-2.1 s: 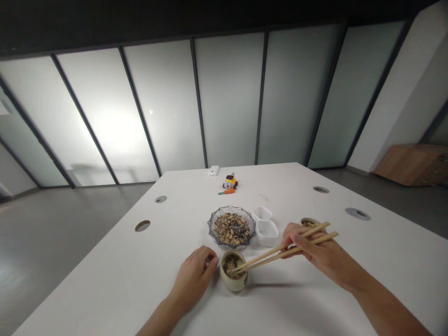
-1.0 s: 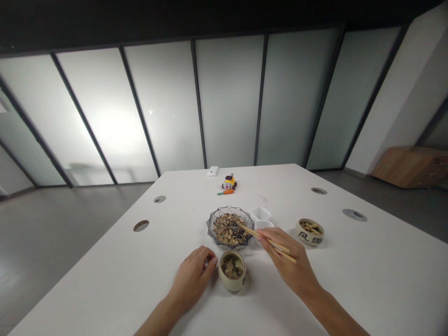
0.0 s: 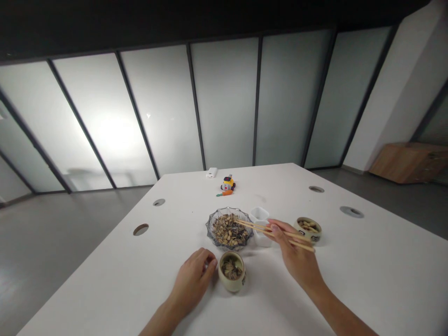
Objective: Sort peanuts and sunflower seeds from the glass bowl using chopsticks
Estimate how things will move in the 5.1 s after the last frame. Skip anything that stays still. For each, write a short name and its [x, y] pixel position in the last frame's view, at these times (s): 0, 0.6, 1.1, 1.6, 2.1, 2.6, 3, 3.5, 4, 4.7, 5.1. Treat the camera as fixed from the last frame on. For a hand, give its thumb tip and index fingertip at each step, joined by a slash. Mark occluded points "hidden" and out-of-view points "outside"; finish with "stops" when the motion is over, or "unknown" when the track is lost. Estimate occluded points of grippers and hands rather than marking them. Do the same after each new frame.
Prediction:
pair of wooden chopsticks: [276, 234] [273, 250] [274, 231] [270, 274] [269, 286] [281, 254] [282, 233] [259, 243] [260, 239] [274, 243] [268, 235]
striped sunflower seed: hidden [230, 275] [230, 325] [230, 325] [230, 329] [224, 277] hidden hidden hidden hidden hidden
right hand: [272, 225]/[266, 223] [280, 229]/[270, 230] [284, 219]/[277, 225] [270, 258]/[269, 264] [263, 279]/[268, 291] [287, 240]/[282, 250] [281, 223]/[276, 232] [255, 239]/[250, 243] [259, 234]/[255, 240] [283, 223]/[278, 234] [269, 228]/[263, 234]

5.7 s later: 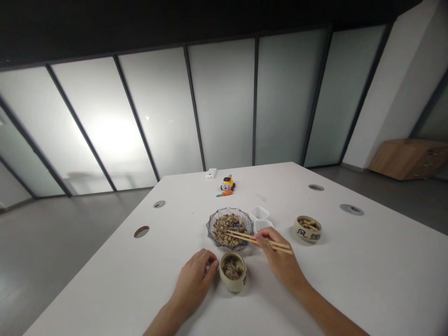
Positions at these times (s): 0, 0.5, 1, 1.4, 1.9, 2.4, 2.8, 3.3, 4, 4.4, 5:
pair of wooden chopsticks: [260, 241] [261, 239] [275, 227] [276, 241] [262, 243] [261, 240] [277, 243] [272, 233] [259, 282] stops
right hand: [255, 233]/[256, 242] [259, 231]/[258, 240] [282, 216]/[279, 227] [283, 222]/[283, 234] [256, 238]/[254, 245] [258, 234]/[255, 241] [286, 218]/[284, 236] [280, 220]/[274, 232] [256, 256]/[263, 266] [258, 251]/[266, 263] [258, 251]/[264, 264]

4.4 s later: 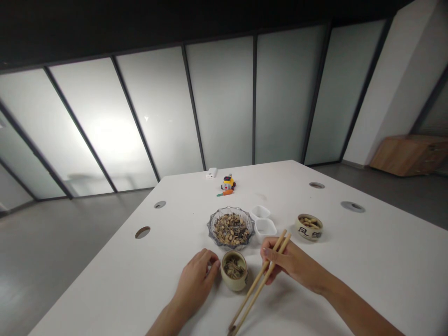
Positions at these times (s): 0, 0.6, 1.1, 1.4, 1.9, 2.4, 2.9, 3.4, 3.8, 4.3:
pair of wooden chopsticks: [261, 280] [261, 281] [262, 277] [261, 279] [262, 277] [273, 240] [271, 215] [250, 213] [250, 212] [263, 235]
left hand: [217, 261]/[219, 268] [216, 262]/[218, 268] [216, 262]/[218, 268] [216, 262]/[218, 267] [217, 262]/[219, 268] [217, 262]/[219, 268] [216, 262]/[219, 267] [215, 256]/[216, 267] [214, 252]/[213, 265] [209, 250]/[208, 262]
right hand: [259, 250]/[267, 262] [259, 250]/[265, 263] [260, 248]/[268, 261] [259, 250]/[268, 261] [264, 242]/[268, 258] [286, 215]/[286, 228] [269, 203]/[268, 214] [246, 205]/[247, 215] [247, 203]/[246, 214] [259, 216]/[263, 227]

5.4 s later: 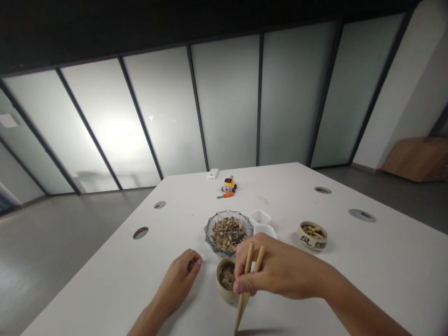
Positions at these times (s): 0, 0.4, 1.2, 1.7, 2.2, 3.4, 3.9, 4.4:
pair of wooden chopsticks: [248, 283] [251, 289] [255, 278] [260, 224] [252, 219] [256, 223] [249, 220] [250, 220]
right hand: [234, 296]/[242, 300] [232, 305]/[243, 299] [241, 277]/[254, 274] [247, 213]/[253, 224] [244, 212]/[246, 221] [252, 207]/[254, 218] [242, 215]/[241, 223] [244, 214]/[244, 223]

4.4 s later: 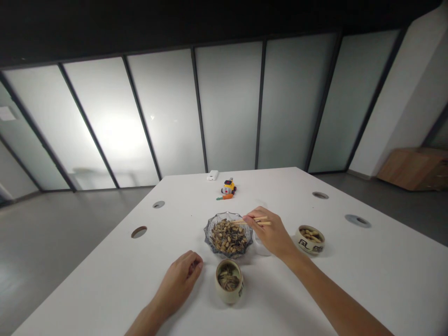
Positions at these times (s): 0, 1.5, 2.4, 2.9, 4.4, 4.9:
pair of wooden chopsticks: [251, 221] [256, 216] [248, 221] [265, 229] [246, 272] [251, 267]
striped sunflower seed: hidden hidden hidden [222, 256] [234, 326] [231, 322]
right hand: [245, 215]/[244, 224] [247, 209]/[247, 219] [244, 213]/[244, 225] [258, 215]/[261, 230] [229, 263]/[243, 266] [236, 252]/[248, 256]

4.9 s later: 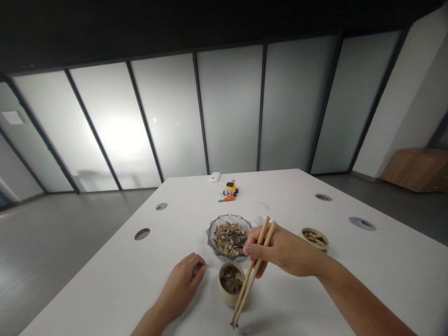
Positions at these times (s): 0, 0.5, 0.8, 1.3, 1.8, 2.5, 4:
pair of wooden chopsticks: [254, 270] [265, 236] [255, 222] [244, 230] [246, 229] [263, 220] [253, 223]
right hand: [239, 255]/[251, 259] [259, 215]/[265, 230] [247, 214]/[249, 226] [238, 225]/[240, 234] [240, 222]/[241, 233] [260, 210]/[260, 221] [248, 215]/[249, 221]

